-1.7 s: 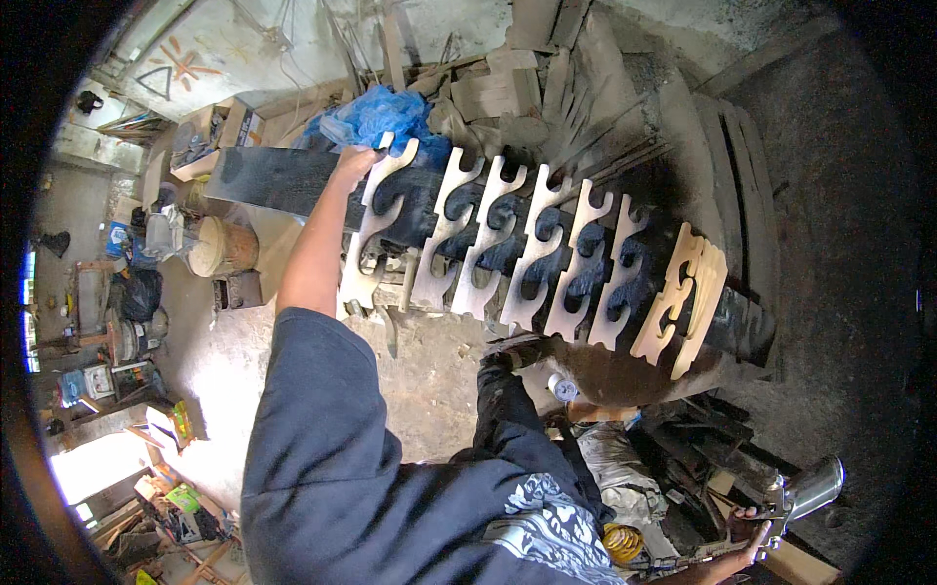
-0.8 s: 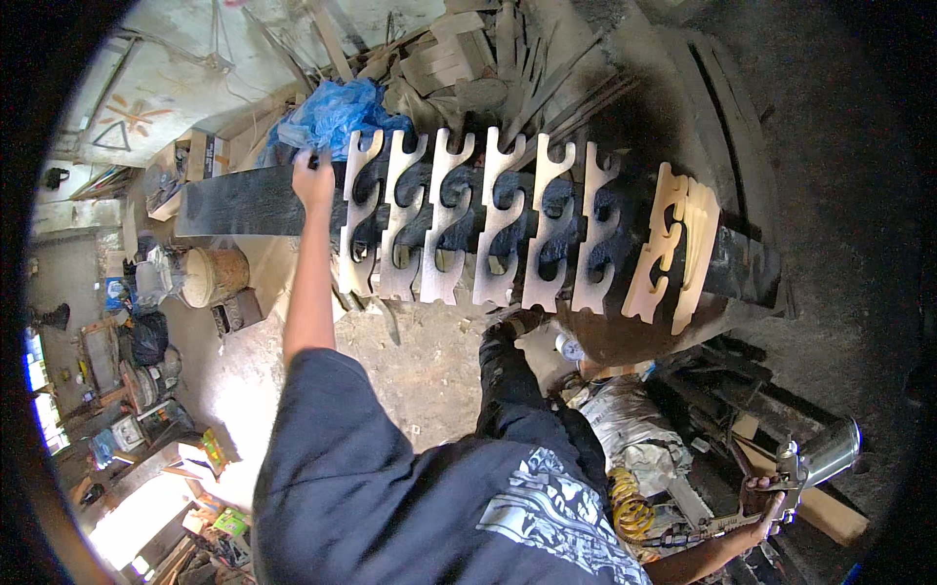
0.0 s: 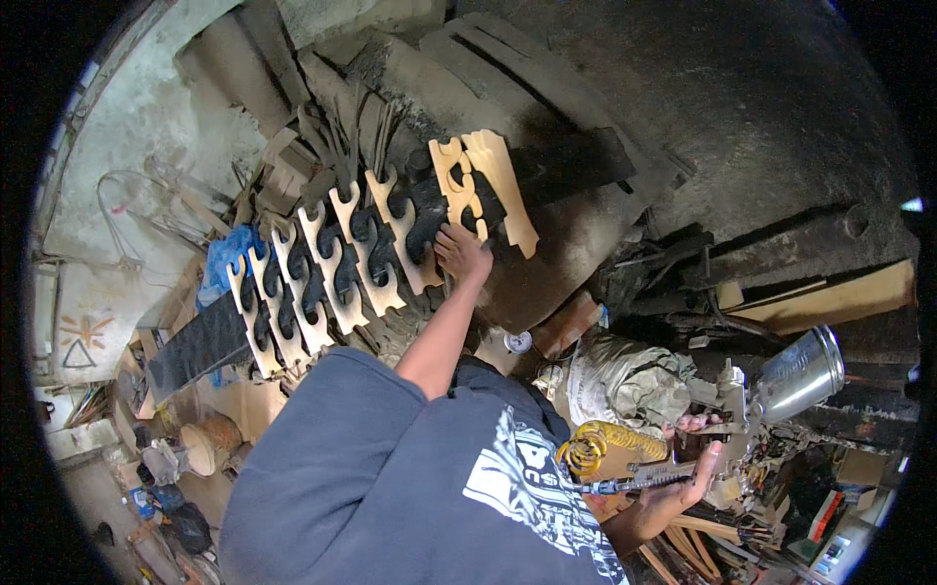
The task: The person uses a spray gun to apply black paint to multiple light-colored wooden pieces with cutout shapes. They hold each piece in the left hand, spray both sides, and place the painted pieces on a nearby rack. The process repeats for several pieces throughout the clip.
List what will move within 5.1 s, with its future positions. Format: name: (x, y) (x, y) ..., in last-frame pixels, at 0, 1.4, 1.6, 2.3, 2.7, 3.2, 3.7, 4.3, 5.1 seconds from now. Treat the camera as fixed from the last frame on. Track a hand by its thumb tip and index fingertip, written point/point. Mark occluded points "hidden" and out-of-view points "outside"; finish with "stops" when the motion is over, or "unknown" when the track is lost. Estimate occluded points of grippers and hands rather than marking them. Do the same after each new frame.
metal spray gun with cup: (750, 407) (795, 412) (827, 420) (833, 404) (821, 394) (807, 387) (798, 427) (790, 391) (765, 386)
wooden piece with hook cutouts: (452, 187) (599, 165) (617, 142) (651, 131) (643, 129) (625, 128) (649, 117) (683, 126) (654, 136)
yellow coiled air hose: (603, 446) (664, 472) (721, 485) (719, 512) (710, 519) (703, 536) (684, 531) (769, 528) (770, 512)
left hand: (483, 244)/(441, 227) (487, 201)/(504, 199) (510, 177)/(526, 172) (534, 131)/(551, 128) (520, 137)/(540, 135) (523, 115)/(539, 113) (547, 150)/(553, 155) (566, 149)/(578, 152) (575, 114)/(587, 119)
right hand: (720, 446)/(715, 416) (742, 460)/(734, 418) (783, 459)/(773, 429) (787, 441)/(778, 437) (765, 451)/(762, 448) (751, 462)/(751, 452) (731, 484)/(744, 456) (718, 468)/(731, 456) (693, 483)/(707, 459)

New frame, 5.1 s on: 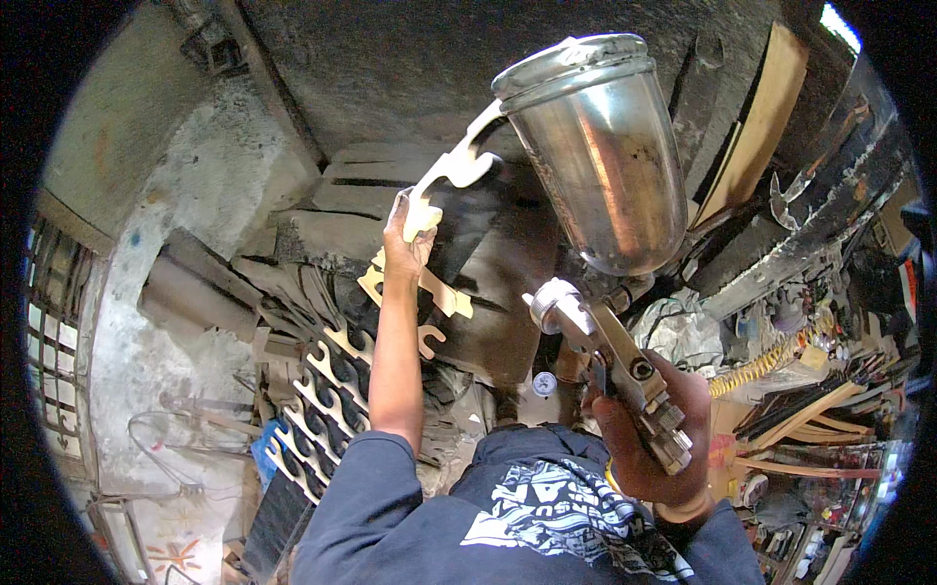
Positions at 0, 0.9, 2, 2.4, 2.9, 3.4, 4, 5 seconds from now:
metal spray gun with cup: (608, 271) (726, 317) (726, 310) (664, 303) (732, 262) (644, 254) (689, 260) (696, 294)
wooden piece with hook cutouts: (458, 164) (425, 233) (422, 223) (424, 222) (450, 193) (478, 188) (539, 202) (508, 158)
yellow coiled air hose: (747, 370) (781, 368) (782, 373) (767, 375) (652, 449) (763, 375) (726, 395) (762, 383)
left hand: (400, 197)/(414, 192) (358, 217)/(369, 216) (377, 224)/(375, 224) (374, 220)/(374, 217) (383, 259)/(379, 247) (412, 252)/(407, 242) (525, 328)/(521, 323) (470, 187)/(464, 171)
right hand: (602, 404)/(606, 374) (671, 470)/(697, 404) (689, 439)/(693, 392) (650, 431)/(655, 396) (706, 337)/(694, 317) (628, 347)/(632, 336) (629, 305)/(643, 278) (660, 380)/(649, 361)

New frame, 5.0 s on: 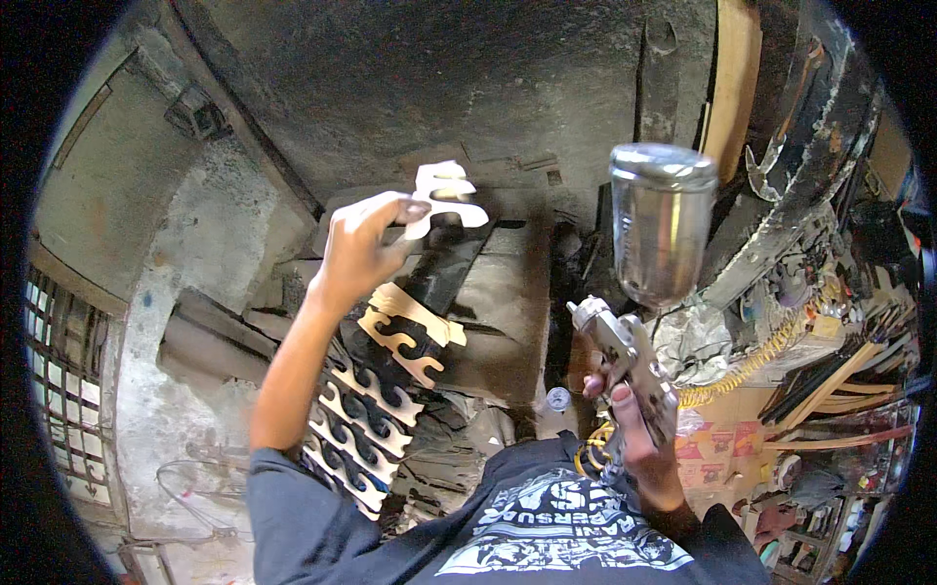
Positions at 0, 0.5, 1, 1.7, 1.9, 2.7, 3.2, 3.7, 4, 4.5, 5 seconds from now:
metal spray gun with cup: (644, 292) (570, 270) (557, 246) (615, 265) (573, 268) (531, 281) (537, 278) (542, 279) (595, 295) (554, 287) (623, 260)
wooden piece with hook cutouts: (442, 197) (382, 206) (417, 213) (394, 244) (394, 246) (417, 260) (408, 244) (413, 233) (375, 262) (349, 259) (361, 265)
yellow coiled air hose: (732, 373) (716, 362) (705, 378) (719, 359) (708, 362) (674, 380) (671, 384) (678, 377) (692, 369) (702, 353) (724, 333)
left hand: (414, 230)/(404, 218) (378, 253)/(359, 266) (421, 211)/(396, 221) (365, 280)/(338, 283) (365, 288)/(334, 292) (412, 267)/(378, 267) (406, 229)/(374, 240) (394, 225)/(368, 229) (302, 287)/(290, 294) (273, 314)/(261, 313) (303, 313)/(300, 304)
right hand: (614, 385)/(606, 366) (554, 399)/(567, 375) (529, 373)/(545, 349) (581, 357)/(582, 358) (552, 370)/(562, 363) (517, 363)/(521, 351) (518, 349)/(523, 345) (525, 353)/(526, 344) (565, 381)/(563, 368) (542, 398)/(555, 381) (597, 342)/(583, 332)

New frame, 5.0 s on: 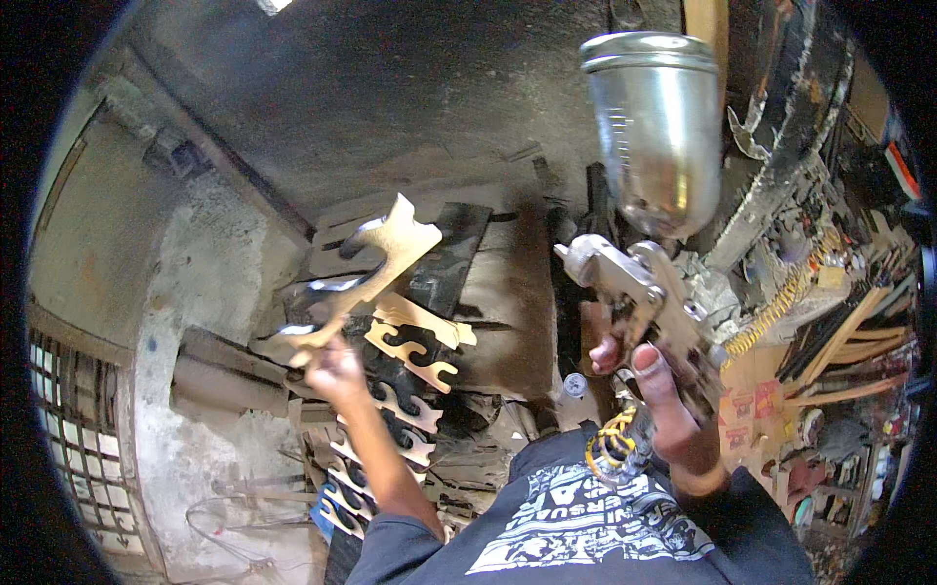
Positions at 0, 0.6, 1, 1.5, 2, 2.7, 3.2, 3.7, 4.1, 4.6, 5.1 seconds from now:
metal spray gun with cup: (651, 249) (567, 292) (638, 254) (708, 441) (632, 496) (553, 474) (516, 493) (531, 486) (658, 389) (716, 287) (685, 253)
wooden piece with hook cutouts: (363, 285) (432, 207) (445, 230) (357, 398) (333, 573) (375, 551) (382, 548) (354, 556) stops
wooden piece with hook cutouts: (410, 355) (410, 355) (410, 355) (410, 355) (410, 355) (410, 355) (410, 355) (410, 355) (410, 355) (420, 358) (436, 356)
yellow coiled air hose: (764, 314) (730, 357) (558, 453) (595, 566) outside (572, 570) (524, 579) (519, 574) (611, 518) (676, 448) (632, 407)
left hand: (309, 342)/(305, 334) (430, 280)/(440, 276) (433, 304)/(441, 301) (367, 466)/(373, 463) outside (335, 535)/(342, 542) (343, 535)/(347, 540) (382, 514)/(377, 505) (406, 375)/(396, 369) (407, 345)/(386, 347) (404, 326)/(384, 330)
right hand: (636, 342)/(618, 331) (565, 401)/(578, 389) (599, 384)/(596, 345) (690, 519)/(673, 472) (673, 542)/(656, 506) (575, 519)/(577, 492) (536, 540)/(540, 519) (545, 533)/(543, 511) (674, 453)/(655, 439) (724, 334)/(707, 334) (683, 293)/(678, 295)

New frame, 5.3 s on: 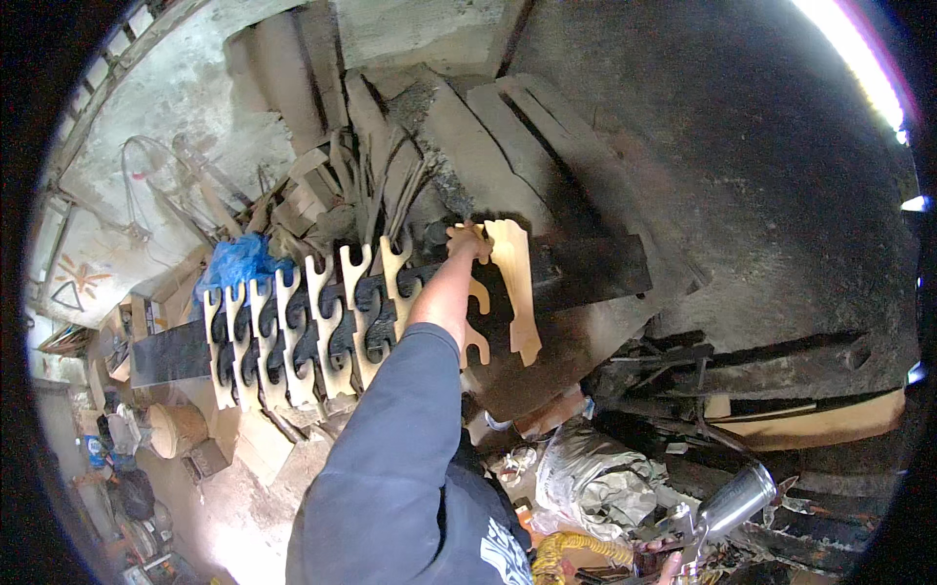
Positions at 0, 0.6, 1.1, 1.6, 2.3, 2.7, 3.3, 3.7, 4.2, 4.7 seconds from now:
metal spray gun with cup: (706, 524) (708, 500) (704, 496) (707, 483) (706, 515) (695, 518) (759, 556) (795, 539) (806, 551) (778, 567)
wooden piece with hook cutouts: (474, 295) (472, 293) (476, 292) (468, 276) (467, 456) (404, 526) (608, 273) (696, 261) (693, 279) (701, 277)
yellow coiled air hose: (574, 553) (585, 550) (580, 547) (580, 552) outside outside outside outside outside outside
left hand: (491, 247)/(469, 226) (490, 243)/(465, 223) (479, 231)/(452, 222) (443, 183)/(470, 171) (462, 391)/(458, 371) (345, 520)/(347, 499) (503, 302)/(520, 303) (595, 244)/(614, 247) (601, 256)/(613, 260) (628, 232)/(637, 241)
right hand: (685, 545)/(676, 531) (688, 530)/(677, 518) (685, 529)/(674, 515) (687, 518)/(674, 506) (685, 549)/(673, 532) (678, 554)/(664, 536) outside/(706, 570) (740, 575)/(721, 571) (761, 573)/(748, 566) outside

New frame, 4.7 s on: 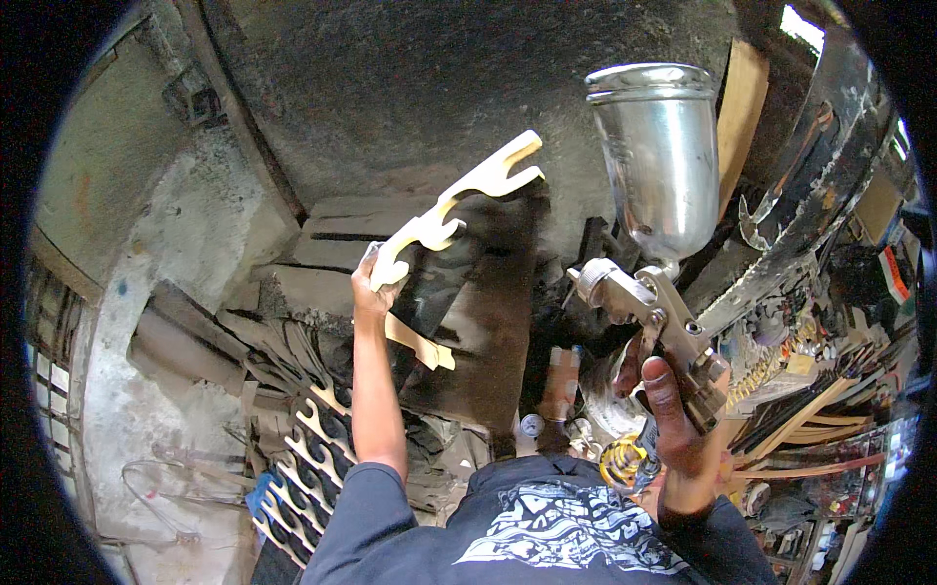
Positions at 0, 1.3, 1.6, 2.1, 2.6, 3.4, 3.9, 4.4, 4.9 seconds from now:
metal spray gun with cup: (656, 263) (671, 302) (590, 314) (719, 357) (671, 364) (751, 353) (647, 342) (680, 282) (673, 264)
wooden piece with hook cutouts: (444, 212) (472, 188) (467, 180) (448, 229) (426, 266) (413, 245) (427, 258) (445, 233) (472, 239)
yellow coiled air hose: (625, 459) (604, 484) (725, 416) (610, 496) (731, 403) (641, 495) (749, 399) (745, 398) (754, 392)
left hand: (374, 248)/(385, 245) (408, 250)/(419, 243) (405, 235)/(417, 231) (380, 258)/(386, 251) (356, 269)/(363, 262) (394, 270)/(391, 270) (376, 254)/(371, 251) (380, 293)/(377, 284) (401, 302)/(398, 296)
right hand: (641, 363)/(638, 339) (637, 395)/(628, 369) (573, 419)/(586, 400) (689, 452)/(657, 410) (648, 483)/(660, 448) (718, 457)/(686, 395) (625, 459)/(631, 422) (646, 366)/(648, 357) (647, 338)/(643, 340)

